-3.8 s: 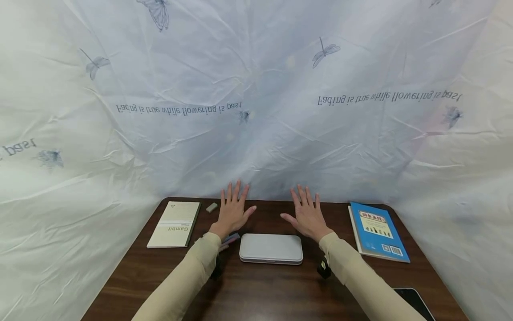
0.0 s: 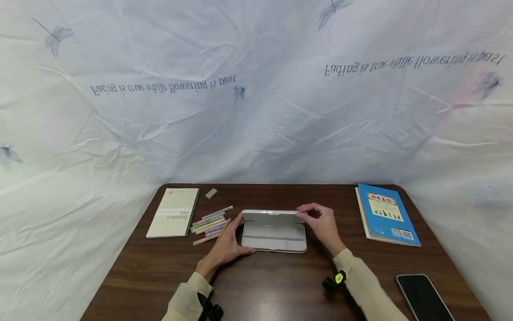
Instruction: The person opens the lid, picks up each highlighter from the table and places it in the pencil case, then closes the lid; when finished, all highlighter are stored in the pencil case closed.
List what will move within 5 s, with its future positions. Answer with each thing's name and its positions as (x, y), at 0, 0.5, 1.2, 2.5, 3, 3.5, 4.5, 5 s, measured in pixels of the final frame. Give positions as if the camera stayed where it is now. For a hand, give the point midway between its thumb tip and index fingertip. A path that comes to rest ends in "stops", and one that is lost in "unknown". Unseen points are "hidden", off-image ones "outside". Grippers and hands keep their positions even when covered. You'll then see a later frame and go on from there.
coral pink highlighter: (207, 239) (207, 239) (207, 239) (207, 239) (212, 237) (212, 233) (269, 225) (273, 230)
left hand: (250, 232) (250, 232) (252, 233) (202, 243) (200, 247) (204, 241) (262, 228) (265, 233)
right hand: (300, 215) (301, 202) (300, 229) unknown

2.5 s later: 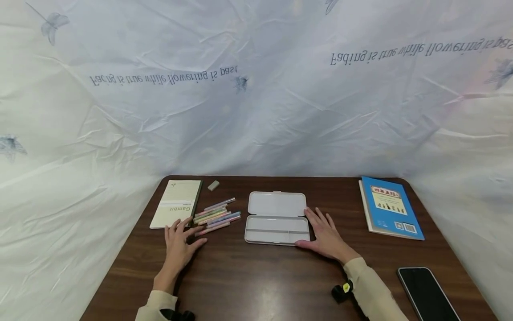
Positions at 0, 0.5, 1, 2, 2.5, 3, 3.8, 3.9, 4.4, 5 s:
coral pink highlighter: (213, 229) (214, 230) (214, 226) (271, 218) (275, 224) stops
left hand: (204, 236) (203, 239) (206, 234) (264, 222) (267, 227) (267, 228) (250, 217) (241, 216) (209, 221) (209, 229)

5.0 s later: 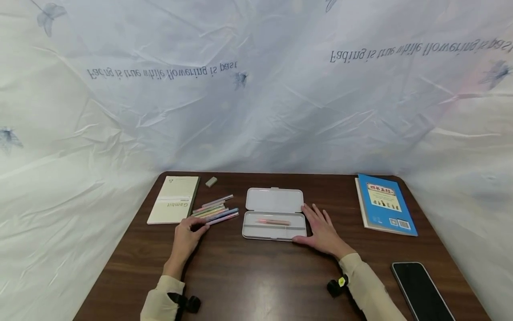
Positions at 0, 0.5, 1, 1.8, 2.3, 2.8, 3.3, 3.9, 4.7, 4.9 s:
lilac highlighter: (222, 218) (223, 219) (227, 214) (263, 217) (271, 221) stops
blue highlighter: (222, 214) (222, 214) (222, 214) (222, 214) (222, 214) (222, 214) (222, 214) (222, 214) (213, 220) (213, 220)
left hand: (207, 225) (210, 227) (212, 223) (249, 221) (261, 222) (261, 224) (245, 218) (207, 220) (202, 224) (202, 224)

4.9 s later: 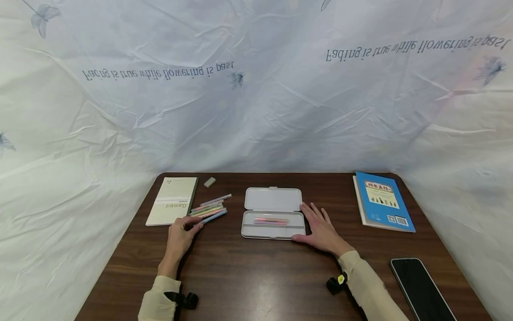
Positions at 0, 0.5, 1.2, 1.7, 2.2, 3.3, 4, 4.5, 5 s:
blue highlighter: (212, 218) (226, 212) (260, 211) (272, 213) stops
peach orange highlighter: (211, 212) (211, 212) (211, 212) (211, 212) (211, 212) (211, 212) (210, 214) (211, 213) (225, 207)
left hand: (201, 224) (215, 218) (251, 213) (264, 215) (267, 215) (213, 212) (200, 220) (201, 219) (216, 213)

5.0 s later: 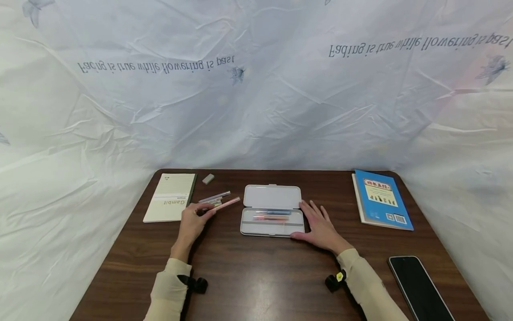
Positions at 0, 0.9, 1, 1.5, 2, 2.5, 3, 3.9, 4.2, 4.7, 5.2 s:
peach orange highlighter: (224, 205) (263, 209) (266, 209) (273, 211) stops
yellow highlighter: (206, 208) (206, 208) (206, 208) (206, 208) (206, 208) (206, 208) (206, 208) (206, 208) (206, 208) (208, 207) (227, 205)
left hand: (214, 210) (254, 212) (258, 212) (265, 213) (265, 214) (264, 212) (237, 209) (200, 214) (200, 214) (201, 212) (221, 209)

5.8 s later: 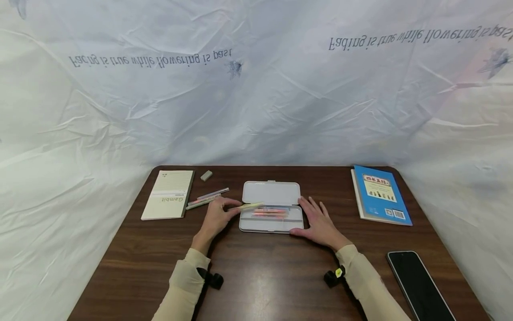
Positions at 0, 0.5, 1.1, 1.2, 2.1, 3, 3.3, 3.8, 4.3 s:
yellow highlighter: (247, 206) (266, 208) (269, 212) stops
pale green highlighter: (199, 204) (199, 204) (199, 204) (199, 204) (199, 204) (199, 204) (206, 202) (211, 199) (237, 200)
left hand: (242, 209) (262, 211) (265, 214) (265, 214) (241, 203) (203, 203) (203, 204) (208, 202) (233, 204)

